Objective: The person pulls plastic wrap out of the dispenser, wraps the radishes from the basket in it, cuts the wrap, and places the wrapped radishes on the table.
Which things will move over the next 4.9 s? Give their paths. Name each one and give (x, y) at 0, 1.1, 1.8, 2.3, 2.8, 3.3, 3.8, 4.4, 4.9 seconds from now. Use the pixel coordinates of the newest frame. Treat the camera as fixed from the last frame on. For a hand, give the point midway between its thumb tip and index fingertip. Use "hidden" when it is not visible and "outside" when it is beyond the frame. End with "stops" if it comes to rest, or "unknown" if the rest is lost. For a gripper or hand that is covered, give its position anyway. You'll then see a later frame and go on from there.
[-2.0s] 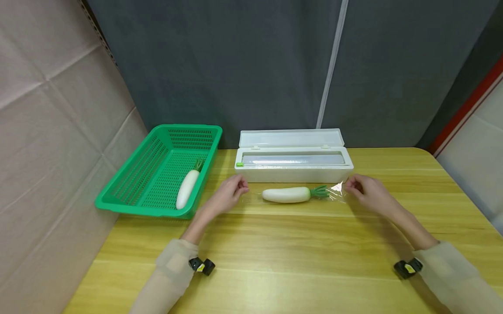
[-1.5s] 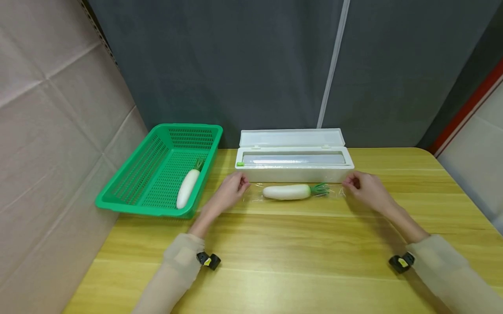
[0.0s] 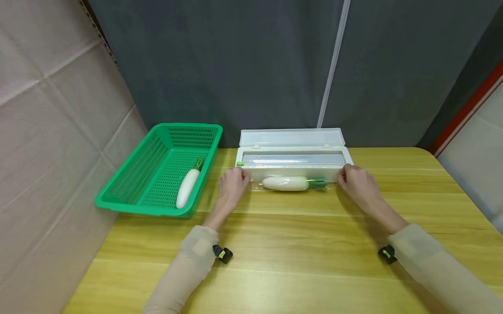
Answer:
left hand: (243, 180) (247, 179) (249, 179) (251, 179) (253, 180) (256, 184) (269, 183) (268, 181) (262, 180)
right hand: (346, 177) (344, 178) (338, 181) stops

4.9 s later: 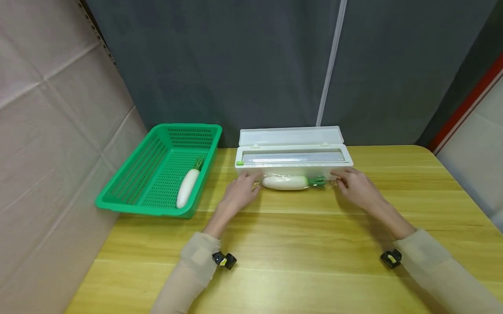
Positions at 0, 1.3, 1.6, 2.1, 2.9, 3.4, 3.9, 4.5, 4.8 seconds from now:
left hand: (261, 179) (245, 169) (243, 164) stops
right hand: (337, 176) (322, 166) (308, 163) (282, 161) (243, 162) (238, 164) (241, 163) stops

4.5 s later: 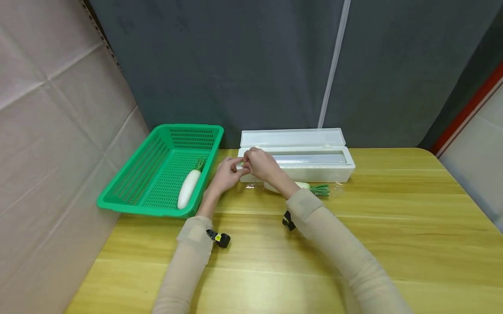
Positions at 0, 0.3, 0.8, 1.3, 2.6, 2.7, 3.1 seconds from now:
small green slide cutter: (243, 164) (244, 164) (245, 164) (246, 164) (280, 163) (283, 164) (289, 163)
right hand: (245, 164) (246, 164) (248, 164) (249, 164) (282, 165) (285, 165) (291, 165)

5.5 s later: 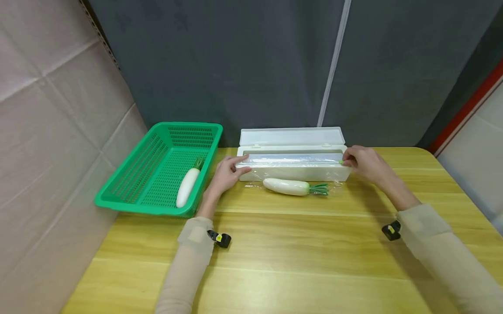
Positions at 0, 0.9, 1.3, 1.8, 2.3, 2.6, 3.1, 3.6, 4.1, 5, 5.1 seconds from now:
left hand: (249, 162) (250, 162) (250, 162) (250, 162) (250, 169) (250, 172) (250, 176) (251, 178) (251, 182) (252, 192) (252, 193)
right hand: (346, 163) (352, 163) (353, 162) (345, 163) (340, 166) (341, 167) (343, 167) (344, 170) (344, 177) (340, 192) (339, 193)

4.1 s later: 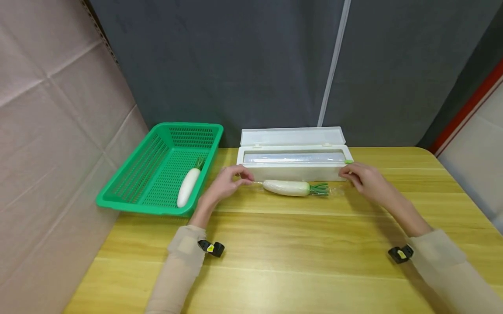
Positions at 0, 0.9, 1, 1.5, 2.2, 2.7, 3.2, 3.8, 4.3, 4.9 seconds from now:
white radish with green leaves: (293, 188) (293, 188) (293, 188) (293, 187) (293, 187) (293, 187) (292, 190) (295, 185) (298, 179) (299, 177)
sheet of clear plastic wrap: (296, 186) (295, 188) (295, 188) (295, 187) (295, 187) (295, 187) (295, 190) (298, 185) (301, 179) (302, 177)
left hand: (251, 182) (252, 192) (253, 193) (253, 190) (256, 186) (261, 188) (259, 193) (258, 187) (257, 183) (257, 181)
right hand: (344, 177) (340, 192) (339, 193) (337, 193) (336, 187) (323, 186) (324, 189) (329, 184) (339, 176) (345, 173)

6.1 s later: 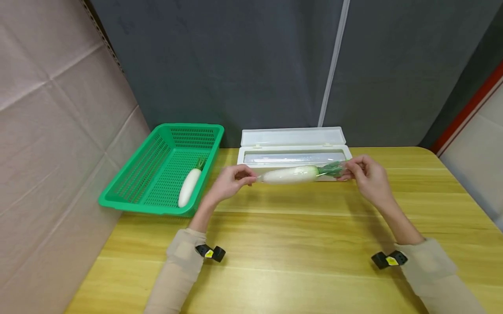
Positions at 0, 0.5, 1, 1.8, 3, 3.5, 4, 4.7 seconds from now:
white radish with green leaves: (299, 174) (300, 179) (298, 178) (301, 163) (315, 157) (326, 152) (334, 153) (349, 155)
sheet of clear plastic wrap: (302, 174) (302, 178) (301, 176) (304, 161) (317, 154) (329, 149) (337, 150) (351, 153)
left hand: (255, 180) (263, 179) (278, 195) (285, 183) (300, 179) (290, 178) (277, 174) (255, 166)
right hand: (349, 165) (344, 161) (339, 157) (329, 152) (316, 161) (327, 156) (337, 157) (351, 157)

